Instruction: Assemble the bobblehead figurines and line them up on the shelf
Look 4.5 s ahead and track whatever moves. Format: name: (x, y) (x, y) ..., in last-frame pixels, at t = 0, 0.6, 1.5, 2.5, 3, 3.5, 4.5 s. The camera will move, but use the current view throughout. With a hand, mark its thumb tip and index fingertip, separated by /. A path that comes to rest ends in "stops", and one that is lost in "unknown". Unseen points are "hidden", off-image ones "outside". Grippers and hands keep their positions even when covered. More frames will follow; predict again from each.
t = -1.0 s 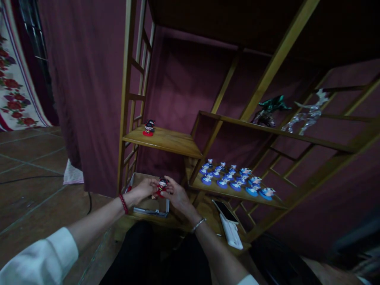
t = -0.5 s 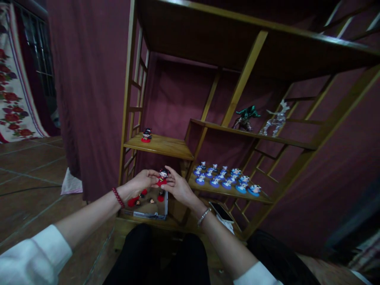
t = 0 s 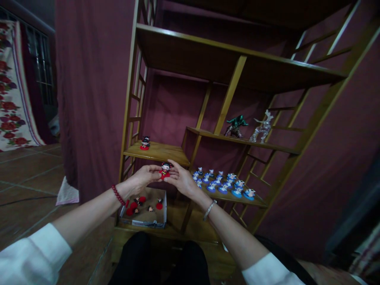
small smiling bobblehead figurine on red base: (166, 170) (166, 154) (162, 145) (157, 143) stops
left hand: (164, 176)/(165, 171) (163, 161)/(165, 155) (169, 156)/(164, 153) (169, 153)/(163, 149) (170, 152)/(163, 149) (170, 153)/(163, 149) (164, 152)/(163, 151)
right hand: (164, 180)/(167, 161) (165, 162)/(168, 145) (162, 150)/(165, 136) (159, 147)/(160, 134) (159, 147)/(161, 135) (159, 147)/(161, 135) (164, 146)/(163, 141)

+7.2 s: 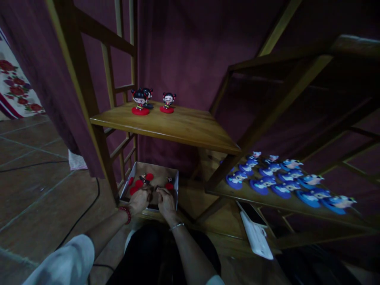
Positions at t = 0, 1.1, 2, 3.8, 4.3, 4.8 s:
small black-haired bobblehead figurine: (170, 180) (170, 180) (170, 180) hidden (164, 182) (162, 183)
left hand: (147, 197)/(152, 196) (142, 185)/(147, 181) unknown

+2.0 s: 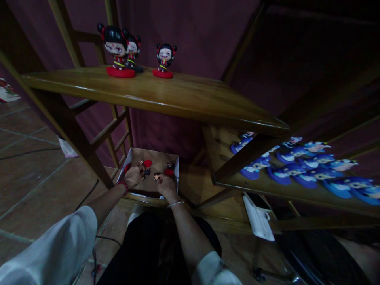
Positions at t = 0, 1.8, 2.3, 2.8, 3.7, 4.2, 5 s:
small black-haired bobblehead figurine: (170, 166) hidden (163, 168) (161, 170) stops

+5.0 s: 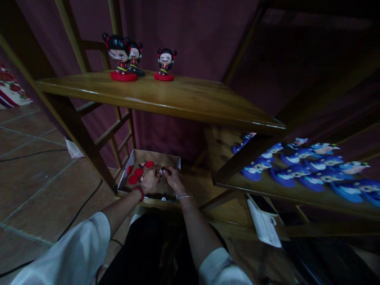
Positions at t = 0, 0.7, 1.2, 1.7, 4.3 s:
small black-haired bobblehead figurine: (162, 172) (162, 174) (162, 178) (161, 181) (166, 185)
left hand: (159, 173)/(160, 169) (160, 175)/(162, 172) (154, 181)/(160, 177) (139, 180)/(142, 176) unknown
right hand: (164, 171)/(162, 168) (162, 176)/(162, 171) (160, 179)/(160, 174) (160, 184)/(160, 182) (164, 186)/(164, 182)

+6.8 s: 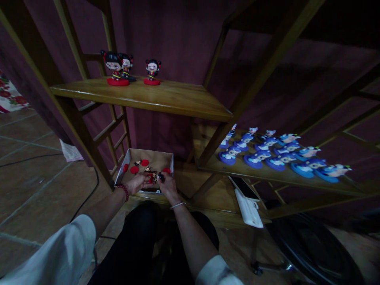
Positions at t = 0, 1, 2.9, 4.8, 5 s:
small black-haired bobblehead figurine: (160, 177) (161, 178) (155, 178) (150, 179) (149, 179)
left hand: (153, 177)/(154, 175) (155, 182)/(154, 179) (152, 182)/(149, 182) (147, 185)/(150, 181) unknown
right hand: (158, 179)/(159, 174) (160, 182)/(158, 175) (153, 182)/(152, 177) (148, 184)/(149, 179) (150, 184)/(148, 178)

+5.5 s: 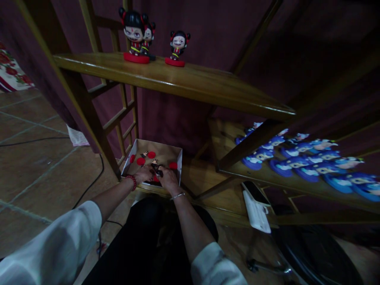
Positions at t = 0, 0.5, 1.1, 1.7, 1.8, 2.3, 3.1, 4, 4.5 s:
small black-haired bobblehead figurine: (158, 172) (160, 170) (165, 171) (171, 167) (171, 169) (181, 158) hidden (212, 36) (208, 45)
round red figurine base: (156, 178) (155, 177) (157, 179) (162, 181) (161, 182) (169, 184) (230, 36) (206, 57) (204, 62)
left hand: (153, 178)/(156, 176) (154, 173)/(158, 172) (158, 177)/(161, 174) (162, 175)/(167, 171) (162, 177)/(166, 171) (176, 181)/(175, 164) unknown
right hand: (159, 176)/(157, 173) (159, 174)/(157, 169) (162, 175)/(161, 167) (166, 180)/(169, 154) (164, 186)/(169, 152) (172, 201)/(188, 118) (229, 54)/outside (206, 57)/(225, 4) (204, 59)/(226, 12)

